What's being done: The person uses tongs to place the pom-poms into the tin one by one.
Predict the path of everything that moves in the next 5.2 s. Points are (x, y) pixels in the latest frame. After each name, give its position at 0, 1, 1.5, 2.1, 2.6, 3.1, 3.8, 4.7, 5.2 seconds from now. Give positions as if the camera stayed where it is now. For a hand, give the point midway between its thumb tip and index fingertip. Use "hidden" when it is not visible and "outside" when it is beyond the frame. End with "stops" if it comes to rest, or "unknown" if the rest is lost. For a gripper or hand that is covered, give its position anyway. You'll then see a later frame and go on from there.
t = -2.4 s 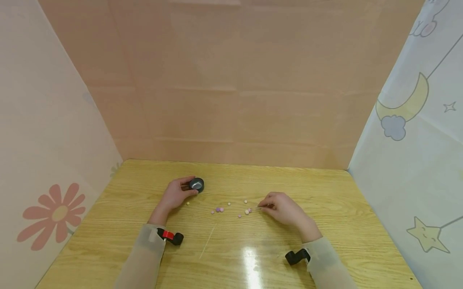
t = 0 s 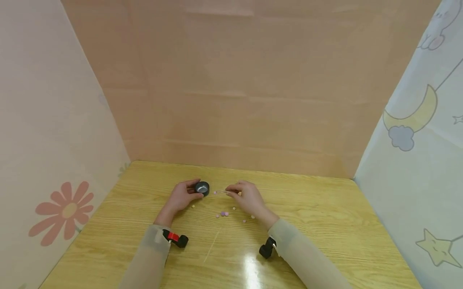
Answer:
metal tweezers (small tongs): (226, 192) (214, 187) (214, 187) (218, 190) (231, 196) (259, 204) (265, 213) stops
pink pom-pom: (215, 193) (203, 189) hidden hidden hidden hidden hidden hidden hidden
right hand: (229, 194) (217, 191) (218, 192) (220, 194) (234, 200) (259, 208) (268, 216) stops

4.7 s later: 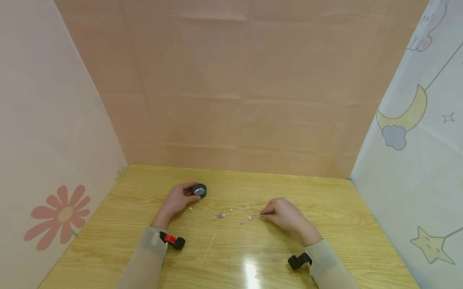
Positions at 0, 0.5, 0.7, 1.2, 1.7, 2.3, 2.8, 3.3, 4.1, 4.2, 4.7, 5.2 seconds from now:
metal tweezers (small tongs): (261, 215) (261, 213) (261, 213) (259, 212) (255, 211) (243, 203) (227, 196) (217, 192) (211, 189) stops
large cream pom-pom: (250, 218) (249, 216) (249, 216) (247, 215) (243, 213) (231, 203) (215, 194) (205, 190) (200, 191) hidden hidden hidden
right hand: (265, 220) (264, 216) (264, 216) (263, 216) (258, 214) (245, 207) (229, 200) (218, 195) stops

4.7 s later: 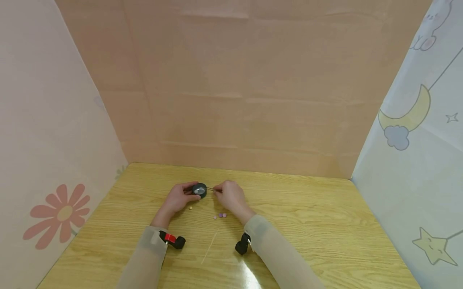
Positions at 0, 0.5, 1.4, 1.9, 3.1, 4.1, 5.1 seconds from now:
metal tweezers (small tongs): (212, 189) (214, 191) (228, 191) (247, 191) (261, 207) stops
right hand: (215, 193) (216, 194) (230, 196) (246, 194) (264, 211) stops

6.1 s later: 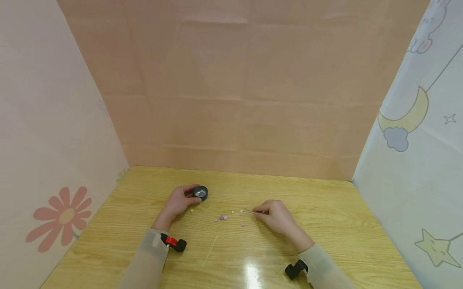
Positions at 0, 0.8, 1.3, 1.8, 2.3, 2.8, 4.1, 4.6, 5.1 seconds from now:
metal tweezers (small tongs): (253, 211) (238, 206) (230, 202) (221, 197) (214, 192) (211, 192) (213, 194) (218, 191) (229, 196)
small cream pom-pom: (242, 210) (226, 205) (218, 202) (211, 196) (203, 192) (201, 193) hidden hidden hidden
right hand: (257, 215) (241, 211) (232, 207) (224, 202) (217, 196) (214, 196) (217, 198) (221, 196) (231, 200)

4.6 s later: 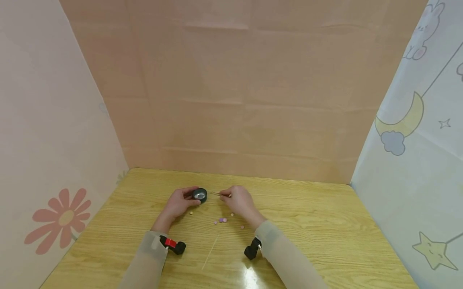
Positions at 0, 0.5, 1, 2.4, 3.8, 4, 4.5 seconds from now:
metal tweezers (small tongs): (218, 193) (229, 198) (239, 207) (253, 222) (253, 223) (252, 223) (251, 220)
right hand: (221, 198) (231, 202) (239, 209) (256, 227) (256, 229) (255, 227) (255, 225)

